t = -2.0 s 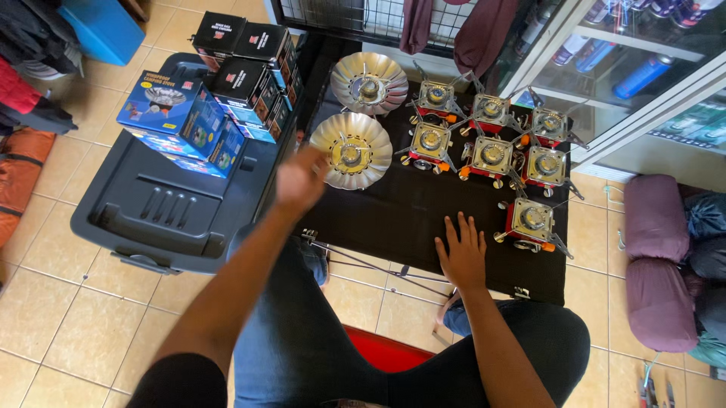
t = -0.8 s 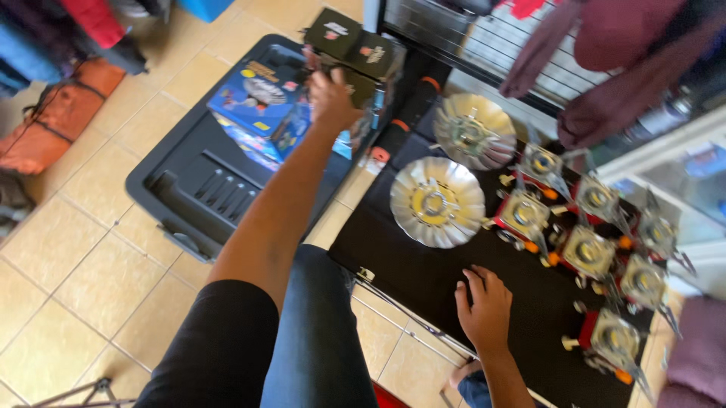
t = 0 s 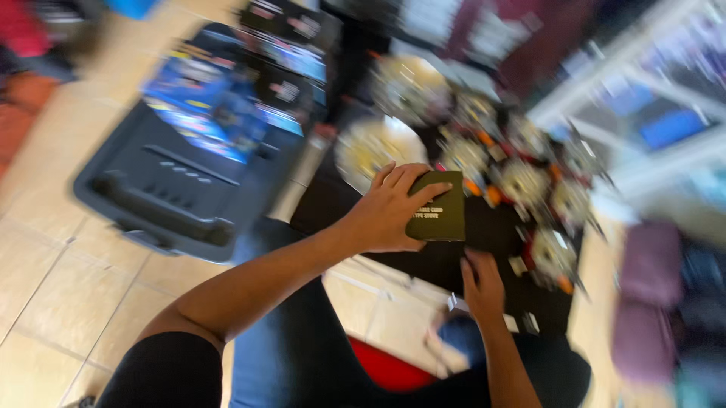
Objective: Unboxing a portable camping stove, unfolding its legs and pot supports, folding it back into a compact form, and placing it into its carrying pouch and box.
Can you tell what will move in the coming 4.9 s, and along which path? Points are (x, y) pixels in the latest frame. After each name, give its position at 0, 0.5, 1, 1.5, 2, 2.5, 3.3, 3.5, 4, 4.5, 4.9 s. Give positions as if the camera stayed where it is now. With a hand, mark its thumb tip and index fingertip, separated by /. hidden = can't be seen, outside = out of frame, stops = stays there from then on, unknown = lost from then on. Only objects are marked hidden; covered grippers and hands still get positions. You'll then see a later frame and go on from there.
small black stove box: (437, 206) (426, 223) (410, 221) (405, 223) (400, 220) (398, 220) (399, 223) (395, 228) (399, 224) (401, 220) (407, 219)
left hand: (422, 244)/(446, 187) (406, 246)/(427, 206) (404, 249)/(402, 194) (403, 248)/(402, 191) (397, 251)/(387, 185) (397, 252)/(382, 183) (383, 217)/(377, 183) (366, 217)/(375, 181) (375, 218)/(389, 188) (371, 220)/(375, 181) (375, 224)/(388, 189)
right hand: (465, 262)/(464, 252) (419, 248)/(435, 195) (409, 244)/(410, 201) (412, 227)/(418, 202) (407, 242)/(406, 203) (408, 234)/(406, 203) (436, 153)/(435, 164) (419, 193)/(458, 166) (427, 196)/(414, 195) (447, 230)/(449, 230) (411, 243)/(401, 227)

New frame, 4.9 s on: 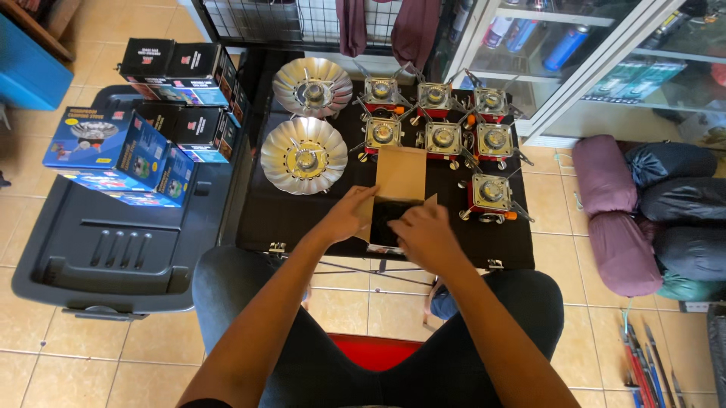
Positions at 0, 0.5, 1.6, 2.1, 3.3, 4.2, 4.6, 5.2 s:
small black stove box: (397, 215) (393, 211) (376, 215) (373, 204) (340, 217) stops
black fabric carrying pouch: (388, 222) (383, 221) (439, 209) (451, 214) (432, 228) (389, 217) (399, 207) (399, 207)
square red and silver camping stove: (490, 194) (490, 194) (490, 194) (490, 194) (490, 194) (490, 194) (493, 192) (467, 205)
left hand: (366, 224)/(379, 190) (362, 223)/(372, 187) (345, 219)/(351, 190) (346, 202)/(345, 178) (314, 228)/(314, 230) (341, 243)/(341, 224) (352, 249)/(359, 239) (421, 233)/(414, 205)
right hand: (402, 241)/(392, 227) (398, 235)/(391, 228) (458, 219)/(465, 211) (469, 229)/(471, 224) (447, 235)/(443, 230) (374, 234)/(383, 210) (500, 212)/(520, 191) (493, 224)/(492, 219)

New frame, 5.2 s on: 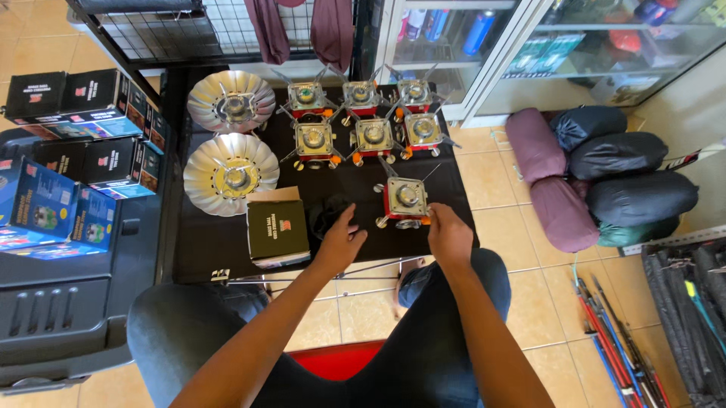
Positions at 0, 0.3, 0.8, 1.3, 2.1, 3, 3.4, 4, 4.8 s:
square red and silver camping stove: (406, 197) (381, 221) (383, 220) (383, 220) (375, 224) (375, 232) (363, 221) (353, 220) (354, 220)
left hand: (364, 233)/(354, 206) (355, 234)/(353, 227) (371, 232)/(359, 216) (364, 236)/(356, 206) (351, 233)/(343, 196) (360, 245)/(355, 206) (348, 230)/(344, 196) (341, 225)/(337, 193) (343, 222)/(338, 199)
right hand: (433, 212)/(430, 207) (408, 235)/(407, 227) (409, 225)/(407, 220) (404, 227)/(411, 218) (395, 228)/(396, 207) (397, 232)/(395, 212) (403, 242)/(397, 225) (382, 264)/(367, 238) (360, 241)/(367, 232)

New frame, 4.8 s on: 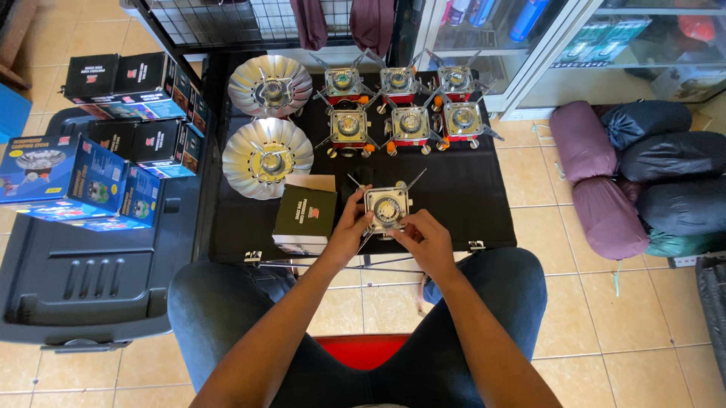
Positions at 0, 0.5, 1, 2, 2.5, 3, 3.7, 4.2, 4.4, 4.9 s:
small black stove box: (306, 214) (306, 214) (306, 214) (295, 220) (259, 227) (251, 227) stops
black fabric carrying pouch: (357, 181) (357, 181) (357, 181) (357, 181) (357, 181) (358, 194) (320, 187) stops
square red and silver camping stove: (386, 210) (385, 217) (394, 217) (408, 208) (409, 209) (419, 207) (403, 209) (383, 208) (378, 208) (380, 216)
left hand: (374, 211)/(370, 187) (371, 221)/(367, 194) (379, 225)/(376, 193) (298, 261)/(287, 207) (230, 253)/(252, 208) (366, 228)/(367, 174) (335, 239)/(330, 202) (361, 230)/(364, 221) (352, 229)/(358, 222) (351, 224)/(347, 217)
right hand: (391, 232)/(398, 222) (391, 242)/(408, 217) (415, 216)/(410, 208) (428, 210)/(430, 208) (429, 208)/(428, 208) (439, 208)/(440, 206) (423, 209)/(422, 209) (403, 209)/(401, 206) (397, 209)/(398, 189) (401, 218)/(401, 199)

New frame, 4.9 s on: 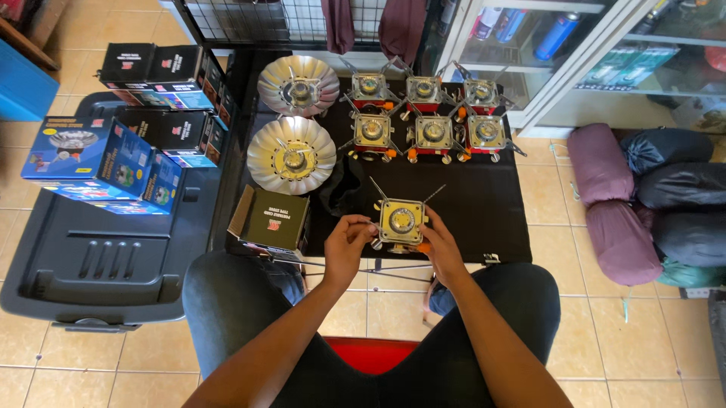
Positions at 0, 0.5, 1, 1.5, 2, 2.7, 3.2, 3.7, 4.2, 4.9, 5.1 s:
square red and silver camping stove: (400, 221) (397, 224) (396, 226) (391, 230) (394, 235) (394, 232) (397, 233) (400, 225) (403, 226) (400, 228) (394, 234)
left hand: (373, 227)/(368, 219) (389, 242)/(359, 196) (394, 263)/(375, 203) (390, 262)/(379, 203) (390, 263)/(384, 205) (392, 261)/(383, 201) (392, 257)/(380, 199) (397, 244)/(380, 205) (390, 239)/(387, 210) (397, 227)/(370, 189) (398, 228)/(400, 205)
right hand: (421, 225)/(422, 206) (416, 229)/(418, 209) (420, 231)/(418, 209) (417, 234)/(413, 209) (443, 217)/(441, 206) (409, 242)/(419, 205) (418, 237)/(413, 210) (422, 230)/(421, 209) (422, 231)/(423, 209) (419, 234)/(420, 211) (414, 240)/(416, 216)

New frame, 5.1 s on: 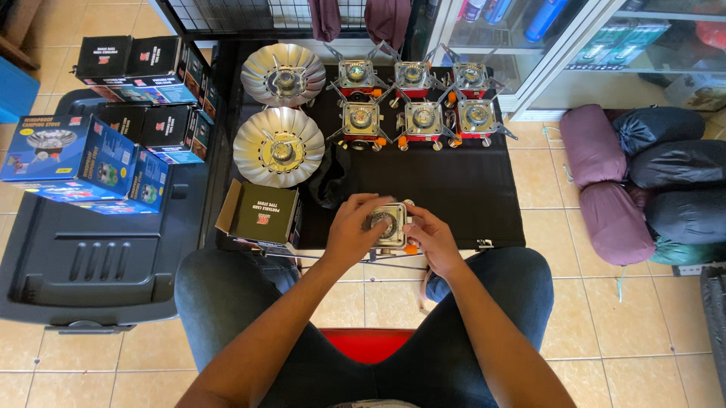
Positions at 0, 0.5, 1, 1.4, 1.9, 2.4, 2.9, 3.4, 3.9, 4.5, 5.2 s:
square red and silver camping stove: (385, 224) (403, 213) (393, 219) (393, 219) (397, 221) (401, 213) (394, 217) (390, 209) (396, 213) (394, 211) (403, 219)
left hand: (387, 217)/(388, 194) (398, 233)/(383, 182) (396, 242)/(390, 188) (398, 239)/(402, 201) (409, 239)/(417, 204) (406, 240)/(394, 178) (384, 236)/(392, 197) (383, 227)/(374, 195) (390, 235)/(379, 197) (382, 247)/(373, 200) (398, 256)/(382, 203)
right hand: (405, 229)/(406, 205) (425, 215)/(424, 196) (413, 221)/(414, 198) (407, 222)/(409, 196) (415, 221)/(415, 200) (420, 215)/(419, 195) (410, 225)/(425, 191) (430, 210)/(423, 197) (410, 222)/(412, 213) (411, 215)/(413, 196) (423, 213)/(414, 201)

